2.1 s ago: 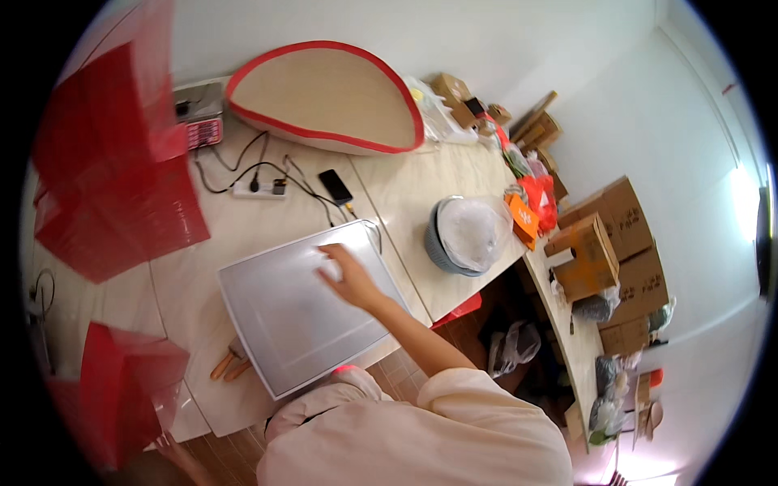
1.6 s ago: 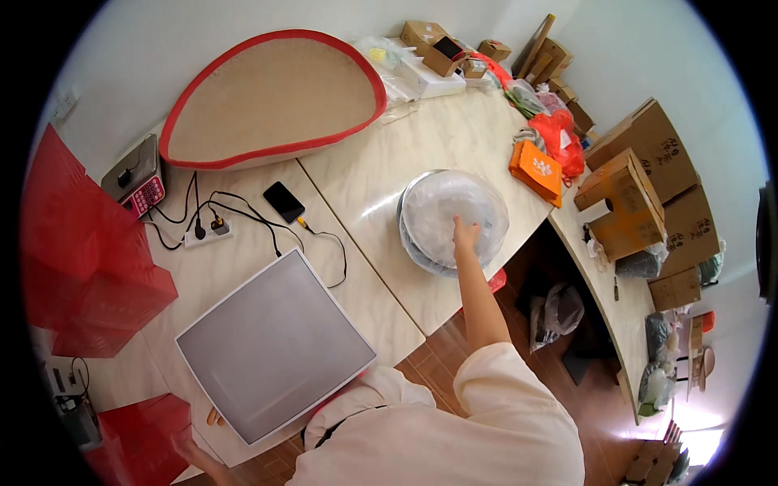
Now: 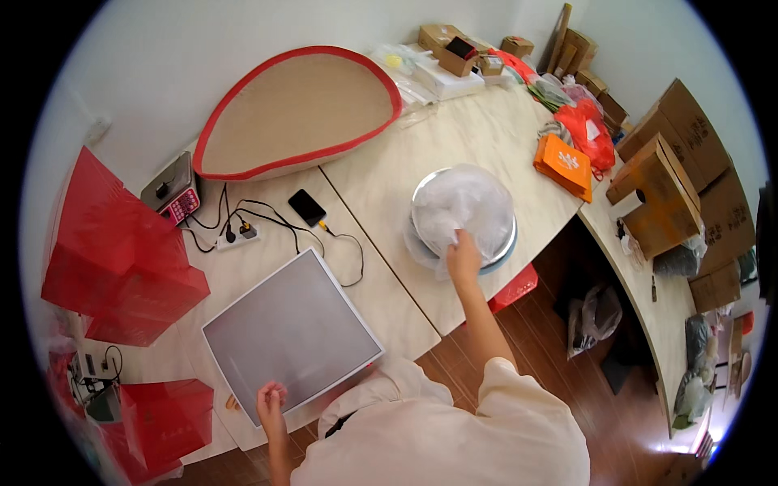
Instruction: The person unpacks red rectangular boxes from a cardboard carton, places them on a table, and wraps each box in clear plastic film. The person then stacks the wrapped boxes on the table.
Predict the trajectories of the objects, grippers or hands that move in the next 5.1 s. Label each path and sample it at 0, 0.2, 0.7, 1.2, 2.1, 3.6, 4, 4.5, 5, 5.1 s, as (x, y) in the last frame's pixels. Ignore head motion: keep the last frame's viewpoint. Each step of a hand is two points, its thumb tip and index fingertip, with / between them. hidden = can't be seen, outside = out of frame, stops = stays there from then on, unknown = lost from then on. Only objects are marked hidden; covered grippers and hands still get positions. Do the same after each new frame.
clear plastic bag: (459, 213) (454, 210) (278, 361) (213, 447) outside (156, 437) (162, 461) (156, 441) (171, 443) (172, 443)
left hand: (272, 391)/(272, 383) (275, 395)/(273, 387) (251, 369)/(237, 351) outside/(196, 483) outside (175, 465)/(173, 443) (154, 471)/(158, 463) (147, 470)/(150, 459) (156, 463)/(160, 454) (160, 468)/(164, 458)
right hand: (449, 246)/(458, 232) (477, 228)/(480, 216) (304, 352)/(303, 361) (229, 370)/(229, 375) (188, 456)/(196, 456) (135, 412)/(143, 416) (155, 424)/(167, 422) (127, 358)/(132, 366) (147, 369)/(151, 378) (148, 366)/(150, 376)

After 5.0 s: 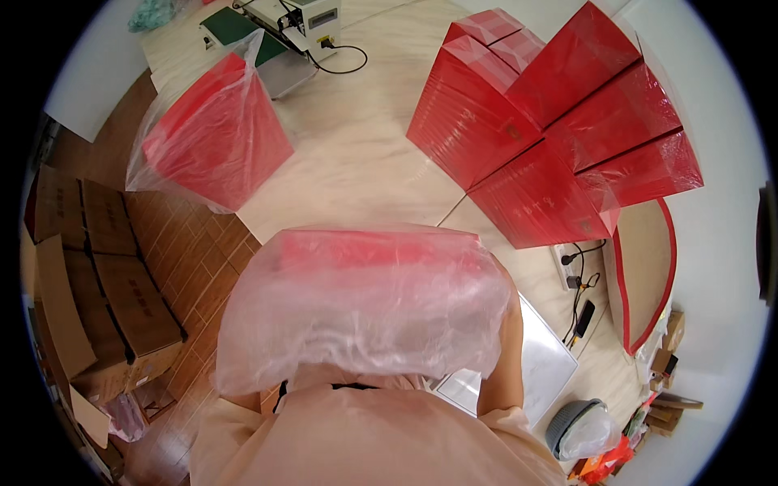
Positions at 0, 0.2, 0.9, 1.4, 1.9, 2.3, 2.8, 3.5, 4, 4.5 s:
clear plastic bag: (365, 306) (368, 311) (376, 311) (366, 292) (369, 284) (387, 295) (380, 303) (357, 256) (310, 194) (302, 158)
red rectangular box: (379, 261) (379, 261) (379, 261) (379, 261) (387, 274) (398, 298) (386, 306) (356, 264) (306, 183) (294, 154)
left hand: (266, 245)/(284, 237) (262, 254)/(280, 246) (267, 266)/(284, 259) (282, 230)/(294, 226) (297, 248)/(305, 245) (318, 267)/(320, 265) (314, 294)/(311, 274) (278, 254)/(303, 264) (232, 224)/(244, 210) (153, 199)/(160, 200)
right hand: (481, 247)/(461, 247) (488, 251)/(467, 249) (490, 261)/(473, 256) (471, 244)/(457, 239) (438, 279)/(433, 279) (431, 290)/(432, 292) (447, 298)/(447, 292) (430, 239)/(412, 257) (385, 159)/(399, 172) (501, 108)/(500, 106)

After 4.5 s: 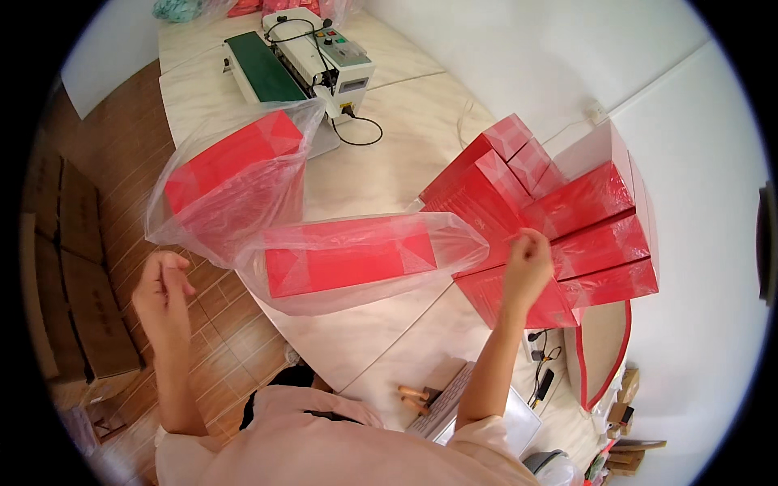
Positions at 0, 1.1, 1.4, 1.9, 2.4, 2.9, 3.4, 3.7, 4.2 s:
clear plastic bag: (359, 261) (372, 258) (299, 231) (274, 234) stops
red rectangular box: (350, 255) (359, 260) (292, 231) (272, 234) stops
red rectangular box: (610, 284) (610, 284) (610, 284) (639, 259) (632, 255) (624, 331) (555, 450) (536, 443) (520, 439)
left hand: (184, 265)/(191, 266) (291, 304)/(296, 224) (239, 286)/(230, 215) (310, 337)/(315, 308) (342, 371)/(351, 362) (441, 416)/(453, 391) (540, 415)/(541, 391) (515, 431)/(515, 410) (513, 436)/(513, 417)
right hand: (521, 237)/(520, 233) (408, 268)/(396, 266) (358, 228)/(343, 227) (619, 256)/(640, 269) (634, 255)/(660, 283) (639, 374)/(661, 386) outside/(615, 475) outside/(592, 464) (542, 483)/(569, 459)

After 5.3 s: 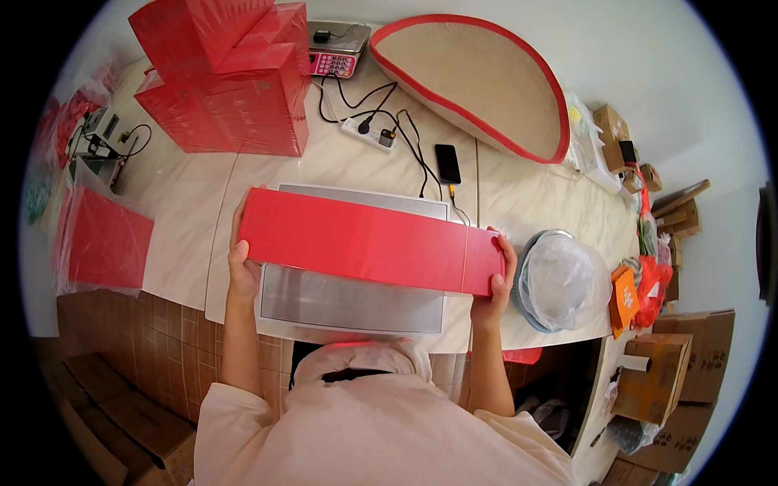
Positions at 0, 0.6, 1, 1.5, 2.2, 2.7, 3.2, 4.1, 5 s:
red rectangular box: (371, 243) (373, 241) (401, 235) (262, 229) (363, 224) (339, 217) (313, 220) (328, 198) (283, 193)
left hand: (242, 238)/(253, 193) (252, 245)/(262, 206) (291, 251)/(296, 199) (159, 254)/(174, 219) (235, 226)/(256, 191) (256, 229)/(268, 226) (238, 229)/(253, 228) (201, 173)/(215, 139) (189, 172)/(219, 130)
right hand: (499, 277)/(500, 234) (510, 270)/(500, 242) (555, 261)/(539, 239) (399, 245)/(389, 215) (498, 261)/(489, 232) (476, 255)/(473, 217) (434, 260)/(439, 220) (377, 277)/(384, 249) (438, 235)/(458, 162)

